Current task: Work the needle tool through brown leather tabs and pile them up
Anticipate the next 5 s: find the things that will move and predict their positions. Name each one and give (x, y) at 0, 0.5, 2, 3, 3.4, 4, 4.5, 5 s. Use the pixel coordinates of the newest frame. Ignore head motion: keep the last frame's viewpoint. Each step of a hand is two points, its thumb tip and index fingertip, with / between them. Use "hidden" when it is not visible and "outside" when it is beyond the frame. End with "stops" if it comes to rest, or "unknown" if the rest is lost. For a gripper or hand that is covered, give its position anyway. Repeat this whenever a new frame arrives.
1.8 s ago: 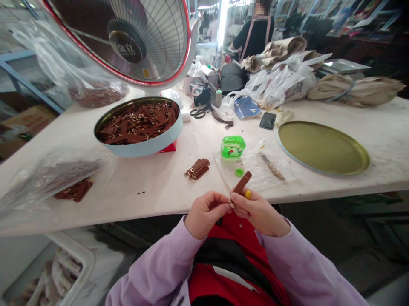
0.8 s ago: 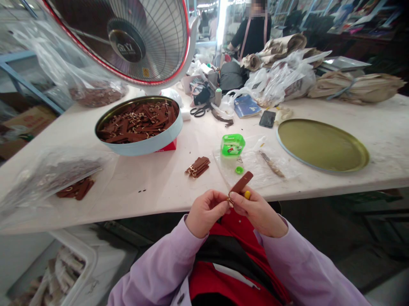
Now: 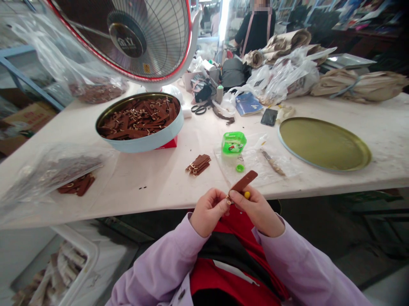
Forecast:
yellow-handled needle tool: (247, 195) (246, 195) (267, 160) (278, 176) (254, 190) (240, 181) (237, 179) (243, 179)
brown leather tab with clasp: (243, 182) (244, 183) (228, 162) (238, 174) (238, 178) (198, 162) (194, 158) (194, 158)
left hand: (233, 199)/(226, 203) (231, 200)/(226, 201) (222, 166)/(220, 171) (228, 184)/(226, 187) (232, 195)/(227, 194) (192, 163)/(192, 166) (144, 128)/(145, 125) (176, 149)/(181, 148)
right hand: (230, 192)/(232, 197) (228, 194)/(230, 198) (266, 151)/(257, 158) (296, 161)/(273, 171) (236, 186)/(239, 197) (227, 176)/(224, 177) (226, 174)/(221, 176) (224, 179)/(219, 173)

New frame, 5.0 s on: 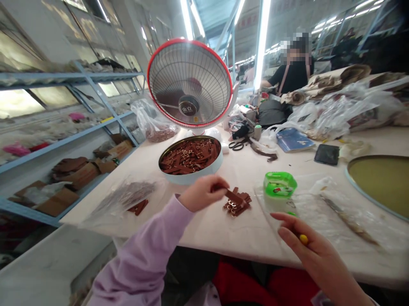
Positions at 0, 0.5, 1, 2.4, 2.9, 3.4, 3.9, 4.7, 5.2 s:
yellow-handled needle tool: (303, 239) (328, 259) (310, 260) (312, 260) (314, 259) (313, 260) (318, 258) (322, 280) (319, 273)
brown leather tab with clasp: (234, 197) (312, 235) (291, 230) (300, 237) (292, 234) (292, 233) (304, 242) (308, 249) (307, 252)
left hand: (223, 191)/(227, 189) (293, 264)/(283, 266) (290, 267)/(288, 271) (283, 257)/(282, 263) (287, 265)/(285, 266) (291, 261)/(280, 257) (287, 256)/(278, 247) (292, 265)/(275, 260) (290, 269)/(276, 266)
right hand: (275, 232)/(268, 222) (297, 243)/(298, 253) (284, 245)/(291, 256) (284, 249)/(287, 254) (286, 249)/(293, 260) (286, 248)/(285, 249) (290, 247)/(305, 270) (287, 265)/(287, 266) (285, 258)/(296, 278)

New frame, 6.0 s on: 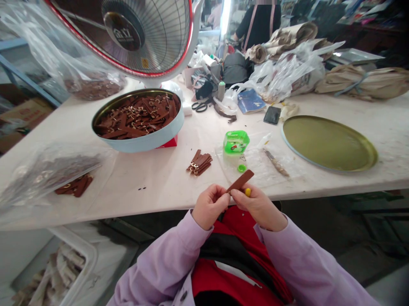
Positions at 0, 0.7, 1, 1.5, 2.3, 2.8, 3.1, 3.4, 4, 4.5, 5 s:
yellow-handled needle tool: (248, 192) (270, 162) (268, 162) (273, 173) (253, 192) (240, 178) (242, 174) (245, 178) (268, 191) (265, 189) (251, 190)
brown leather tab with clasp: (240, 181) (229, 167) (230, 167) (241, 169) (240, 178) (195, 158) (192, 156) stops
brown leather tab with clasp: hidden hidden hidden hidden hidden hidden hidden hidden (232, 193) (249, 169) (244, 172)
left hand: (230, 195)/(226, 198) (225, 171)/(223, 175) (227, 171)/(224, 174) (237, 180)/(233, 185) (234, 197)/(229, 199) (191, 162)/(189, 165) (164, 123)/(164, 124) (157, 112)/(157, 111) (229, 196)/(224, 196) (243, 196)/(236, 196) (231, 191)/(228, 197)
right hand: (229, 190)/(231, 194) (273, 152)/(261, 159) (271, 153)/(260, 160) (285, 157)/(268, 168) (234, 190)/(238, 198) (228, 173)/(224, 175) (228, 170)/(224, 174) (230, 173)/(226, 178) (246, 191)/(239, 191) (246, 183)/(244, 187) (233, 185)/(235, 188)

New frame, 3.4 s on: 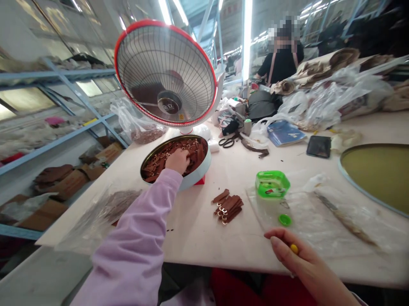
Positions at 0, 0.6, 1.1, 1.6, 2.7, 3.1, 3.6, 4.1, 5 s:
yellow-handled needle tool: (294, 249) (340, 303) (333, 292) (307, 282) (314, 304) outside outside (312, 299) (324, 221)
brown leather tab with clasp: hidden (275, 286) (297, 248) (291, 245) (299, 274) (311, 284) (311, 289) (305, 274) (271, 214)
left hand: (190, 158)/(191, 157) (271, 290)/(263, 291) (294, 292)/(283, 285) (274, 270)/(271, 278) outside/(271, 287) outside/(272, 293) outside/(275, 301) (281, 287)/(280, 283) (263, 224)/(259, 227)
right hand: (270, 239)/(265, 241) (298, 291)/(287, 281) (295, 272)/(295, 273) (276, 264)/(280, 267) (282, 294)/(286, 295) (285, 292)/(282, 295) (284, 292)/outside (276, 278)/(282, 291) (329, 208)/(313, 212)

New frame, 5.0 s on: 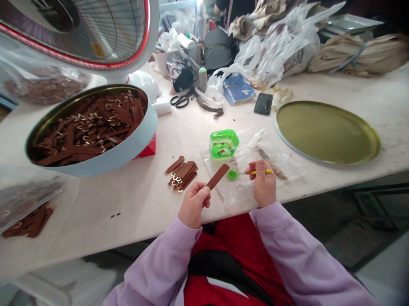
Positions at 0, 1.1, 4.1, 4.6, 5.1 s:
yellow-handled needle tool: (258, 173) (279, 249) hidden hidden (242, 230)
brown leather tab with clasp: (218, 177) (235, 217) hidden hidden hidden
left hand: (210, 188)/(207, 191) (220, 237)/(216, 237) unknown
right hand: (263, 160)/(251, 166) (283, 228)/(262, 227) unknown

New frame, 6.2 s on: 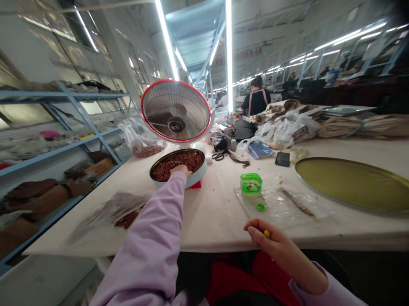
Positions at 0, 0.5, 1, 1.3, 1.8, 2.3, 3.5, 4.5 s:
yellow-handled needle tool: (267, 234) (261, 218) (269, 212) (262, 214) (265, 211) (268, 222) (269, 223) (283, 197)
brown leather tab with clasp: hidden (219, 170) (259, 200) (259, 202) (259, 204) (261, 209) (262, 210) (252, 198)
left hand: (195, 168)/(191, 169) (213, 177)/(212, 180) (255, 214)/(251, 219) (250, 216)/(250, 221) (255, 223)/(253, 223) (257, 226)/(251, 226) (254, 220)/(251, 224) (248, 207)/(247, 210)
right hand: (247, 227)/(247, 234) (247, 212)/(243, 214) (256, 208)/(258, 215) (250, 209)/(252, 212) (253, 210)/(257, 218) (252, 218)/(254, 223) (252, 218)/(254, 223) (286, 187)/(277, 193)

